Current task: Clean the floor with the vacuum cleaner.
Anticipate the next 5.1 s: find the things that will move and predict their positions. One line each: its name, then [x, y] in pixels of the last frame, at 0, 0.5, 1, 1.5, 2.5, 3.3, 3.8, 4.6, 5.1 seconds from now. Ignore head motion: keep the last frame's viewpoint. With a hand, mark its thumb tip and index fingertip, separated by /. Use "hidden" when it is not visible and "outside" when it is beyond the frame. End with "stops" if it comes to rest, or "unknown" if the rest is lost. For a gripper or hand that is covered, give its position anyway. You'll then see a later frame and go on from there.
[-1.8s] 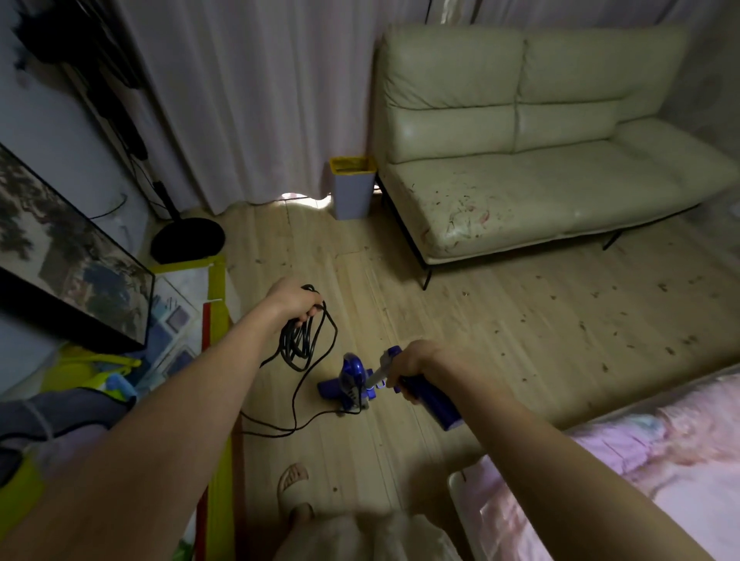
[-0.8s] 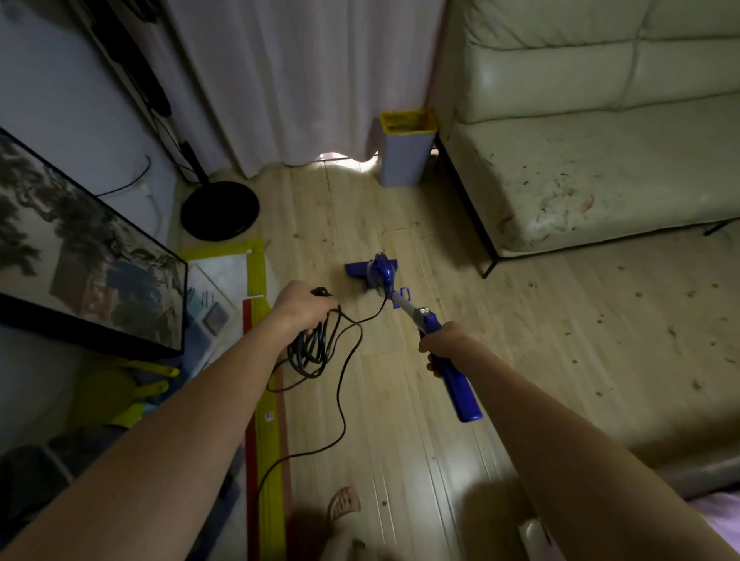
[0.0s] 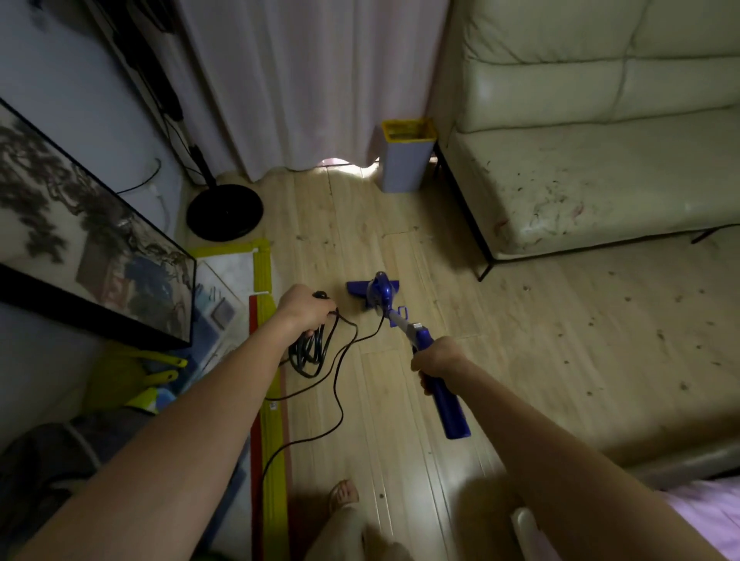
blue stick vacuum cleaner: [401, 322] [461, 497] outside [477, 535] [359, 340] [416, 555] outside [345, 412] [317, 285]
coiled black power cord: [310, 344] [366, 503] outside outside [259, 402] outside outside [238, 421] [230, 287]
left hand: [334, 303]/[328, 312] [391, 450]/[382, 456] outside [380, 532]/[382, 549] [278, 356]/[279, 369] [313, 510]/[315, 528] [351, 555]/outside [258, 360]/[256, 376] [244, 239]/[242, 250]
right hand: [416, 367]/[423, 359] [471, 537]/[472, 529] outside outside [371, 387]/[380, 377] outside outside [369, 466]/[378, 452] [328, 317]/[332, 313]

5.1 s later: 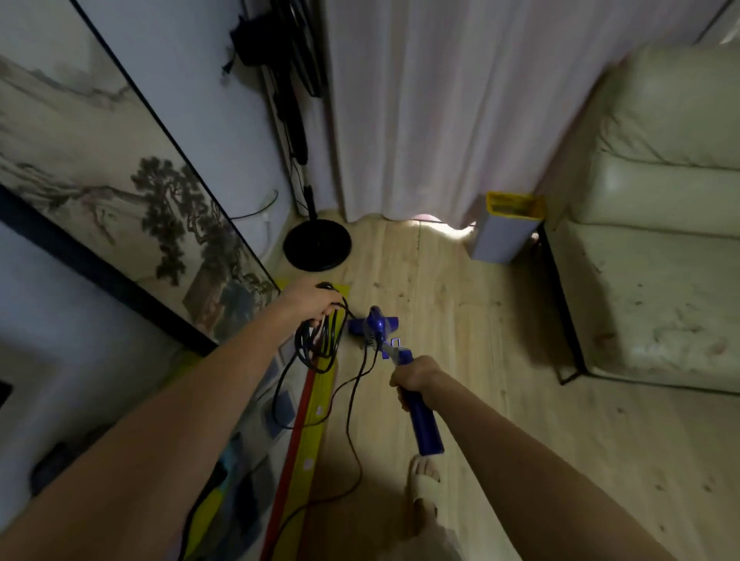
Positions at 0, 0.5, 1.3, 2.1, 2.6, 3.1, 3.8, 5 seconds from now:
blue stick vacuum cleaner: [391, 348] [419, 248] [397, 212] [428, 222] [449, 229] [468, 272] [450, 268] [421, 224]
coiled black power cord: [318, 337] [372, 249] [357, 209] [401, 216] [411, 222] [421, 261] [415, 272] [385, 224]
left hand: [340, 295]/[337, 306] [380, 222]/[380, 226] [362, 187]/[360, 187] [399, 193]/[402, 194] [415, 196]/[413, 203] [426, 232]/[426, 238] [422, 243]/[424, 247] [404, 201]/[403, 214]
right hand: [396, 382]/[399, 379] [438, 271]/[439, 269] [415, 233]/[417, 232] unknown

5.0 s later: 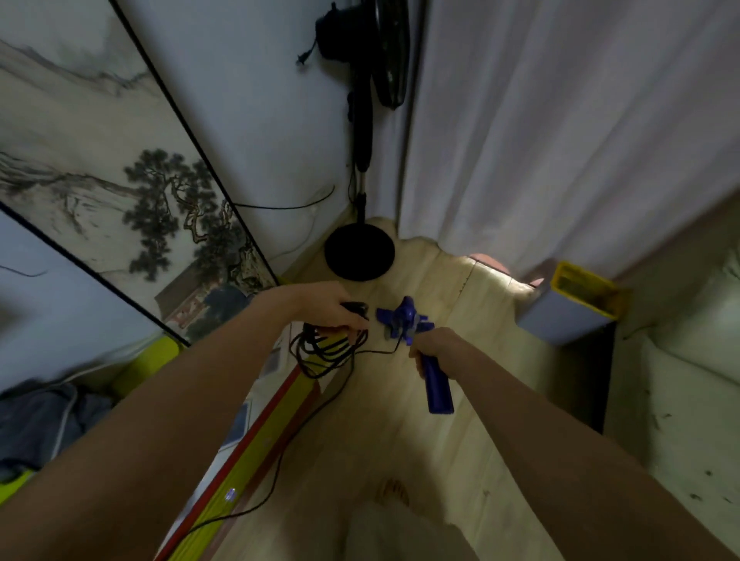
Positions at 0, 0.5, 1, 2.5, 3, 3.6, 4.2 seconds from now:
blue stick vacuum cleaner: [414, 333] [391, 441] [391, 428] [463, 395] [484, 399] [509, 266] [429, 226]
coiled black power cord: [327, 346] [306, 384] [298, 388] [389, 353] [415, 360] [491, 267] [421, 262]
left hand: [372, 321]/[358, 342] [342, 333]/[336, 356] [344, 350]/[338, 362] [415, 302]/[419, 325] [446, 313]/[443, 333] [503, 238]/[505, 247] [419, 236]/[422, 241]
right hand: [415, 358]/[415, 350] [400, 467]/[404, 463] [401, 442]/[402, 444] [475, 418]/[479, 417] [521, 430]/[524, 428] [545, 285]/[551, 282] [456, 244]/[455, 240]

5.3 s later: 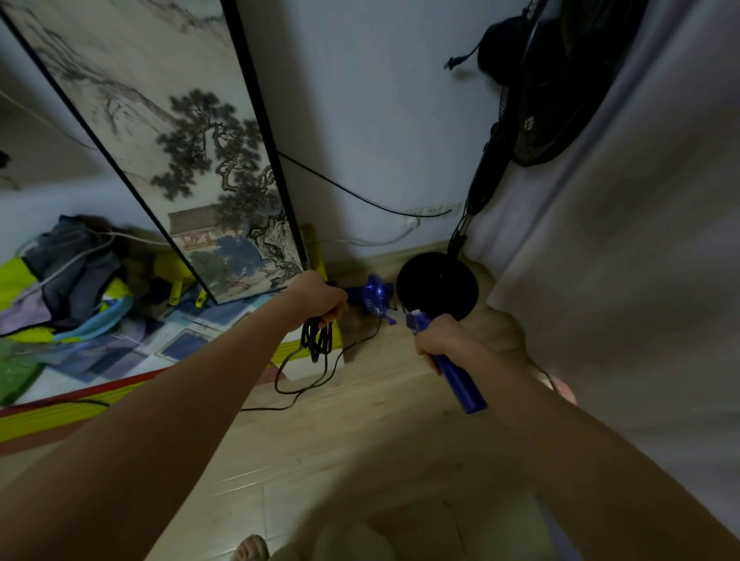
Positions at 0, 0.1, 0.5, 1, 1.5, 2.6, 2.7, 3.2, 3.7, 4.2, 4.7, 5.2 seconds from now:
blue stick vacuum cleaner: [400, 316] [405, 329] [412, 385] [283, 504] outside [283, 421] [314, 395] [351, 351] [255, 412] [15, 560] outside [177, 460]
coiled black power cord: [316, 335] [314, 340] [310, 347] [224, 375] [176, 470] [217, 348] [237, 322] [262, 293] [209, 335] [51, 441] [43, 462] [182, 358]
left hand: [341, 299]/[337, 315] [342, 302]/[340, 316] [345, 315]/[338, 334] [264, 371]/[258, 380] [210, 482]/[210, 489] [254, 354]/[235, 354] [269, 330]/[258, 329] [295, 291]/[285, 295] [244, 337]/[230, 344] [76, 452]/[71, 462] [73, 468]/[62, 481] [214, 365]/[202, 372]
right hand: [425, 351]/[426, 348] [440, 367]/[439, 364] [468, 426]/[472, 434] outside outside [258, 462]/[252, 466] [282, 429]/[285, 431] [316, 372]/[332, 378] [224, 453]/[224, 457] outside outside [166, 504]/[151, 515]

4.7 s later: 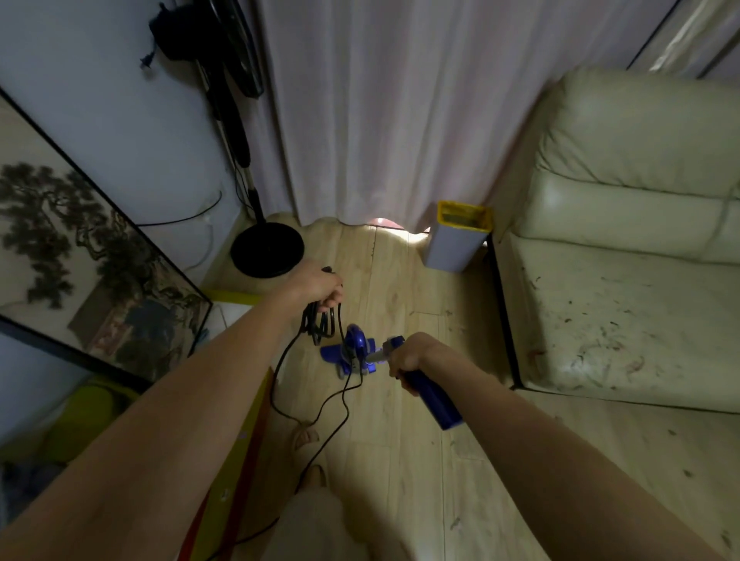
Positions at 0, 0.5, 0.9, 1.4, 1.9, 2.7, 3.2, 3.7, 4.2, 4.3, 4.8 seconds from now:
blue stick vacuum cleaner: [377, 355] [351, 268] [334, 223] [327, 173] [324, 155] [317, 227] [320, 295] [328, 413] [322, 381] [322, 362] [328, 264]
coiled black power cord: [320, 319] [291, 249] [262, 189] [270, 157] [272, 149] [239, 191] [256, 248] [280, 342] [272, 330] [269, 317] [280, 240]
left hand: [338, 281]/[341, 295] [310, 224]/[310, 234] [280, 167]/[279, 178] [279, 133]/[281, 141] [277, 129]/[279, 137] [256, 164]/[258, 176] [272, 218]/[277, 227] [305, 303]/[312, 315] [294, 294]/[299, 307] [290, 281]/[296, 293] [295, 212]/[298, 226]
right hand: [397, 373]/[401, 373] [370, 280]/[375, 277] [353, 237]/[357, 237] [333, 188]/[336, 186] [326, 170]/[328, 171] [334, 246]/[336, 244] [343, 313]/[346, 313] [338, 425]/[345, 431] [317, 391]/[328, 385] [318, 371]/[331, 370] [326, 287]/[332, 287]

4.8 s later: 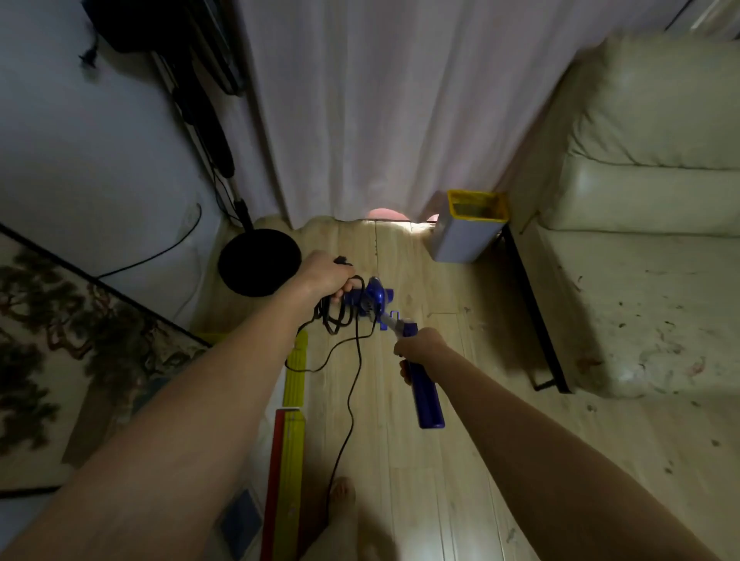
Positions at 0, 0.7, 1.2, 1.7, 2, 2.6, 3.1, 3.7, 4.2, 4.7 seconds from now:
blue stick vacuum cleaner: [393, 323] [378, 263] [385, 205] [390, 185] [394, 204] [409, 308] [423, 428] outside outside outside
coiled black power cord: [336, 308] [320, 237] [338, 206] [346, 203] [339, 211] [330, 300] [335, 430] outside outside [403, 559]
left hand: [352, 269]/[355, 285] [333, 202]/[336, 218] [344, 178]/[345, 190] [348, 180]/[351, 186] [343, 186]/[347, 193] [344, 260]/[348, 275] [357, 380]/[364, 401] outside outside [429, 506]/[433, 519]
right hand: [397, 355]/[402, 351] [383, 289]/[387, 285] [380, 227]/[383, 225] [391, 209]/[395, 206] [399, 230]/[403, 227] [419, 339]/[423, 331] [439, 474]/[443, 464] outside outside outside

